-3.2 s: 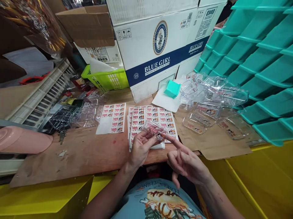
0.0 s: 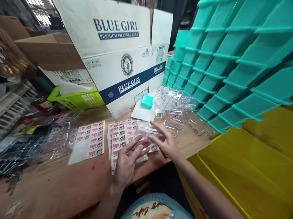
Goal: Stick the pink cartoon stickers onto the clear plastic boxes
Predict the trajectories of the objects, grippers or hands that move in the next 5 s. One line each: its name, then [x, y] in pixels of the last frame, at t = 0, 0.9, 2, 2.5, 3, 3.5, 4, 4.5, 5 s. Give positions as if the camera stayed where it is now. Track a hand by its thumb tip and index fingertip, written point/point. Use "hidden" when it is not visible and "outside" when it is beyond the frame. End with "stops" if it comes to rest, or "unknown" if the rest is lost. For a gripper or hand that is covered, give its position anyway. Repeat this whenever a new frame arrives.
partly used sticker sheet: [87, 142] [87, 142] [87, 141] [88, 141] [127, 145] [125, 142] [122, 150] [126, 142] [127, 149]
pink cartoon sticker: hidden hidden hidden hidden hidden hidden hidden [140, 116] [123, 128]
left hand: [140, 146]/[140, 138] [100, 146]/[99, 141] [96, 149]/[101, 148] [100, 145]/[104, 143] [116, 142]/[118, 141] [120, 141]/[120, 139] [119, 140]/[121, 142] [120, 139]/[118, 131] [128, 144]/[125, 129]
right hand: [151, 132]/[152, 118] [129, 135]/[127, 136] [114, 148]/[113, 147] [116, 145]/[115, 141] [133, 135]/[135, 126] [123, 139]/[118, 136] [119, 139]/[118, 140] [138, 116]/[137, 119] [132, 126]/[132, 128]

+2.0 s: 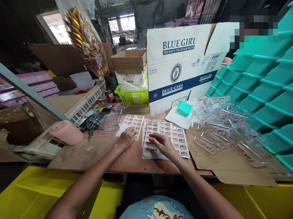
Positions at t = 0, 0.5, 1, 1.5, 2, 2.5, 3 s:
partly used sticker sheet: [130, 126] [131, 126] [160, 139] [159, 136] [156, 142] [159, 137] [161, 142]
pink cartoon sticker: hidden hidden hidden hidden hidden [177, 118] [161, 124]
left hand: [134, 134]/[137, 135] [137, 132]/[140, 132] [152, 133]/[152, 133] [156, 134]/[154, 133] [155, 133]/[155, 135] [154, 133]/[154, 126] [162, 138]/[162, 125]
right hand: [150, 137]/[148, 137] [152, 135]/[151, 133] [167, 133]/[169, 127] [158, 134]/[154, 130] [155, 132]/[153, 133] [176, 118]/[174, 120] [170, 124]/[168, 126]

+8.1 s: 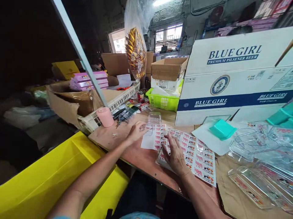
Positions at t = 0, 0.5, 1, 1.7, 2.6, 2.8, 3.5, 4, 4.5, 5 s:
clear plastic box: [143, 126] [146, 127] [159, 136] [190, 159] [190, 158] [189, 158] [187, 158] stops
pink cartoon sticker: hidden hidden [183, 127] [194, 161] [191, 160] [190, 159] [189, 159] [189, 159] [189, 158] [188, 156]
left hand: [147, 127]/[143, 123] [151, 121]/[145, 126] unknown
right hand: [165, 146]/[169, 134] [163, 145]/[165, 132] [178, 152]/[185, 135] [211, 191]/[197, 168] [203, 183]/[194, 165] [202, 182]/[193, 165] [201, 178]/[191, 165] [201, 176]/[191, 164] [198, 174]/[190, 163] [192, 175]/[195, 161]

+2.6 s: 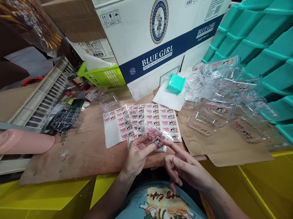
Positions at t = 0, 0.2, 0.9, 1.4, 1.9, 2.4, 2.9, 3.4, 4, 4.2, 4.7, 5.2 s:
clear plastic box: [155, 137] [154, 136] [153, 138] [153, 137] [152, 137] [151, 137] [166, 141] [226, 82] hidden hidden hidden hidden
clear plastic box: [136, 119] [136, 119] [136, 119] [136, 119] [136, 119] [136, 119] [136, 119] [136, 119] [138, 136] [148, 122] hidden hidden
pink cartoon sticker: [156, 139] [155, 138] [154, 138] [154, 138] [154, 138] [153, 137] [168, 149] hidden hidden hidden hidden hidden
left hand: [158, 145]/[158, 134] [157, 144]/[157, 134] [149, 142]/[153, 134] [149, 140]/[151, 134] [150, 136]/[151, 137] [150, 139]/[151, 138] [160, 145]/[162, 142] [136, 127]/[131, 108] [130, 147]/[125, 129] [129, 138]/[114, 118] [113, 132]/[113, 132] [118, 137]/[118, 134]
right hand: [172, 158]/[161, 139] [171, 158]/[161, 139] [168, 155]/[158, 140] [168, 154]/[159, 138] [165, 153]/[157, 138] [160, 159]/[160, 136] [175, 153]/[183, 124] [219, 88]/[235, 67] [129, 129]/[125, 115] [139, 128]/[136, 112] [126, 126]/[126, 115] [121, 124]/[127, 109]

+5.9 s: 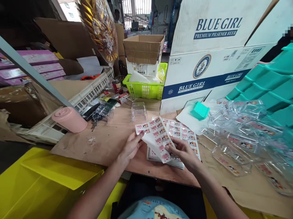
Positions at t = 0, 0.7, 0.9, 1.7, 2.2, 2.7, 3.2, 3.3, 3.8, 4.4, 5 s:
partly used sticker sheet: [156, 139] [169, 156] [167, 155] [166, 160] [166, 160] [166, 159] [153, 152] [154, 153] [139, 137] stops
clear plastic box: hidden hidden hidden hidden hidden hidden hidden hidden hidden [185, 150] [174, 137]
pink cartoon sticker: hidden hidden hidden hidden hidden hidden [179, 126] [177, 125] [181, 134] [211, 115] [197, 129]
left hand: [145, 133]/[145, 130] [164, 140]/[163, 138] [164, 143]/[163, 139] [162, 141]/[162, 139] [162, 140]/[161, 138] [161, 141]/[162, 139] [151, 136]/[149, 130] [156, 137]/[157, 130] [171, 145]/[175, 133] [196, 138]/[195, 144] [179, 138]/[180, 135]
right hand: [167, 146]/[163, 140] [167, 141]/[162, 137] [166, 138]/[162, 139] [165, 135]/[164, 139] [167, 134]/[165, 137] [166, 134]/[166, 137] [185, 125]/[183, 127] [182, 126]/[180, 127] [193, 133]/[191, 135] [202, 155]/[216, 122] [211, 148]/[200, 131]

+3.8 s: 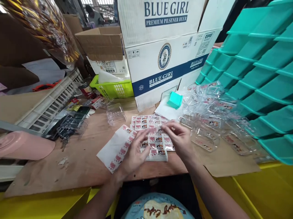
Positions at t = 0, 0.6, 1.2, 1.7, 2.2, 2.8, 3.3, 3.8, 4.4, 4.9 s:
clear plastic box: hidden [163, 144] [152, 133] [154, 137] [153, 137] [153, 137] [153, 140] [155, 139] [154, 139] [151, 137]
pink cartoon sticker: [156, 129] [178, 104] [168, 121] [158, 140] [156, 139] [155, 140] [156, 140] [156, 139] [156, 139] [153, 137]
left hand: [148, 143]/[150, 130] [168, 130]/[169, 137] [153, 134]/[154, 131] [162, 144]/[161, 136] [159, 144]/[160, 135] [159, 144]/[159, 135] [150, 136]/[154, 138] [153, 137]/[157, 136] [155, 137]/[156, 138] [152, 137]/[152, 139]
right hand: [165, 126]/[164, 128] [175, 146]/[184, 109] [181, 138]/[172, 122] [181, 157]/[164, 139] [176, 155]/[163, 139] [170, 155]/[161, 138] [167, 155]/[160, 139] [165, 141]/[162, 140] [164, 141]/[161, 137] [166, 142]/[163, 133]

